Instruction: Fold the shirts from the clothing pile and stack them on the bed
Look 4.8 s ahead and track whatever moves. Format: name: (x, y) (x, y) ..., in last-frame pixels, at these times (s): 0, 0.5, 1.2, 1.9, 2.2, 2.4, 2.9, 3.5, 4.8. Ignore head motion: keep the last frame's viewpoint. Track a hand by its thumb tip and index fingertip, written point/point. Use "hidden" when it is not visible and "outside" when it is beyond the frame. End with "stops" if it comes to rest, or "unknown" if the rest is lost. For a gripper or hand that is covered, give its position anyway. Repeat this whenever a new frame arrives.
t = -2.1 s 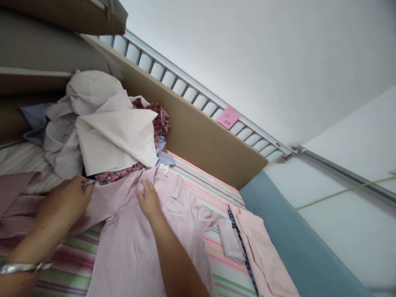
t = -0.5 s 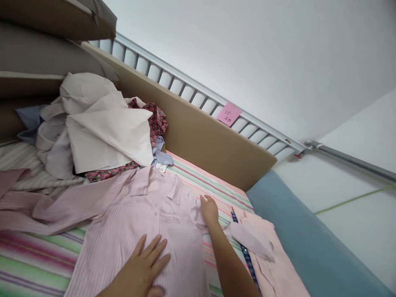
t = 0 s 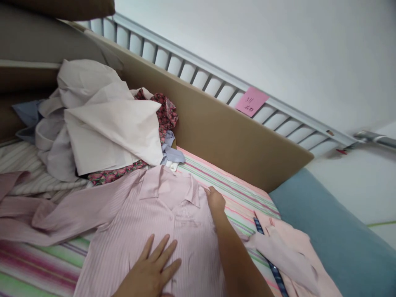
light pink striped button-up shirt: (164, 246) (161, 251) (161, 251) (160, 266) (162, 264) (159, 261) (161, 248) stops
left hand: outside/(185, 261) (160, 245)/(159, 220) outside/(134, 263) outside outside outside outside outside/(107, 261) outside/(107, 271)
right hand: (208, 188)/(208, 188) (196, 224)/(202, 213) (188, 276)/(193, 251) outside outside outside outside (210, 290)/(214, 264) (210, 255)/(217, 240)

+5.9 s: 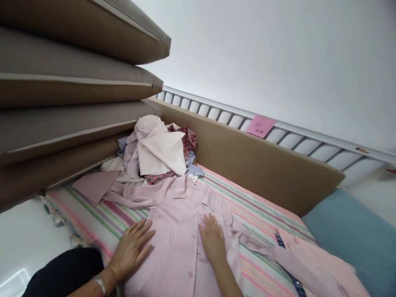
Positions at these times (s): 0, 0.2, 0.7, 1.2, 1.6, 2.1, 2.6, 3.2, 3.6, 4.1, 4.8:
light pink striped button-up shirt: (186, 238) (186, 238) (186, 238) (186, 238) (186, 238) (189, 227) stops
left hand: (149, 248)/(156, 232) (149, 247)/(156, 231) (159, 233)/(166, 221) (175, 231)/(179, 214) (179, 236)/(179, 218) (179, 235)/(180, 221) (180, 241)/(180, 222) (179, 242)/(180, 222) (179, 241)/(181, 222) (179, 241)/(180, 222) (179, 237)/(180, 222)
right hand: (202, 227)/(207, 217) (204, 227)/(209, 218) (213, 223)/(216, 218) (220, 206)/(221, 201) (167, 189)/(168, 186) (166, 179)/(165, 177) (177, 181)/(177, 180) (184, 183)/(182, 182) (184, 183)/(182, 183) (178, 180)/(180, 184) (177, 182)/(178, 182)

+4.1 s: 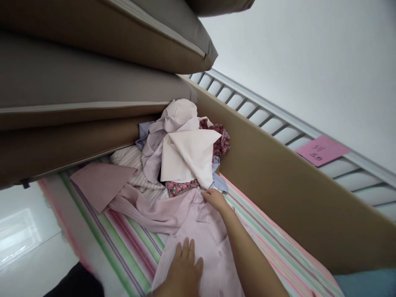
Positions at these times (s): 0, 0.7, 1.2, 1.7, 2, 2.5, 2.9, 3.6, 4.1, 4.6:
light pink striped button-up shirt: (209, 260) (208, 258) (207, 259) (202, 269) stops
left hand: outside/(202, 258) (205, 292)/(202, 258) (206, 288)/(203, 259) (200, 292)/(202, 258) (199, 290)/(203, 258) (200, 290)/(204, 258) (197, 282)/(203, 256) outside outside outside/(176, 290)
right hand: (203, 193)/(204, 199) (200, 194)/(200, 195) (198, 187)/(197, 187) (241, 224)/(238, 215) (243, 235)/(243, 228) (243, 228)/(245, 223) outside outside outside outside

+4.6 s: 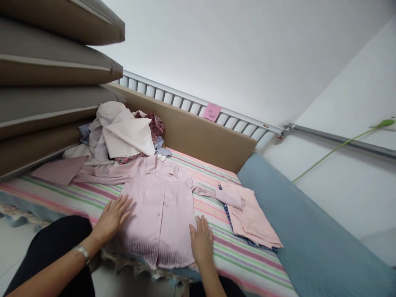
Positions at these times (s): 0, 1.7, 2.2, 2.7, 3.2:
left hand: (130, 212)/(133, 201) (130, 206)/(131, 195) (162, 188)/(163, 191) (160, 183)/(161, 185) unknown
right hand: (190, 225)/(197, 217) (233, 191)/(231, 193) (168, 197)/(163, 194) (193, 174)/(193, 176) (187, 169)/(187, 171)

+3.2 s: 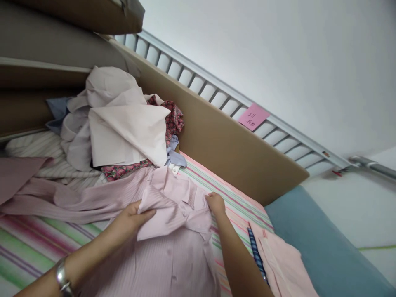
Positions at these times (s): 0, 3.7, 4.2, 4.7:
right hand: (207, 196)/(207, 197) (200, 185)/(199, 187) (197, 186)/(195, 188) (197, 210)/(198, 202)

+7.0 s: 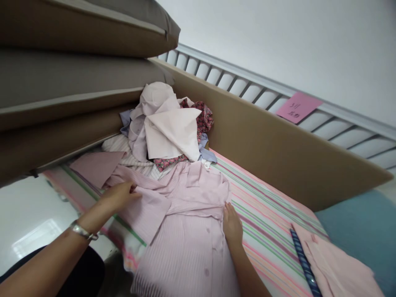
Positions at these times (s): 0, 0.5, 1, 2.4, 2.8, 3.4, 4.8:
light pink striped button-up shirt: (193, 227) (195, 226) (194, 226) (195, 226) (202, 233) (205, 250) (188, 230)
left hand: (140, 193)/(135, 192) (139, 199)/(140, 197) (140, 176)/(136, 179) (139, 186)/(135, 191) (155, 182)/(152, 179) outside/(240, 292) (228, 185)/(227, 187)
right hand: (225, 210)/(225, 203) (225, 209)/(225, 203) (225, 209)/(225, 203) (225, 208)/(225, 200) (231, 207)/(229, 200) outside/(233, 273) unknown

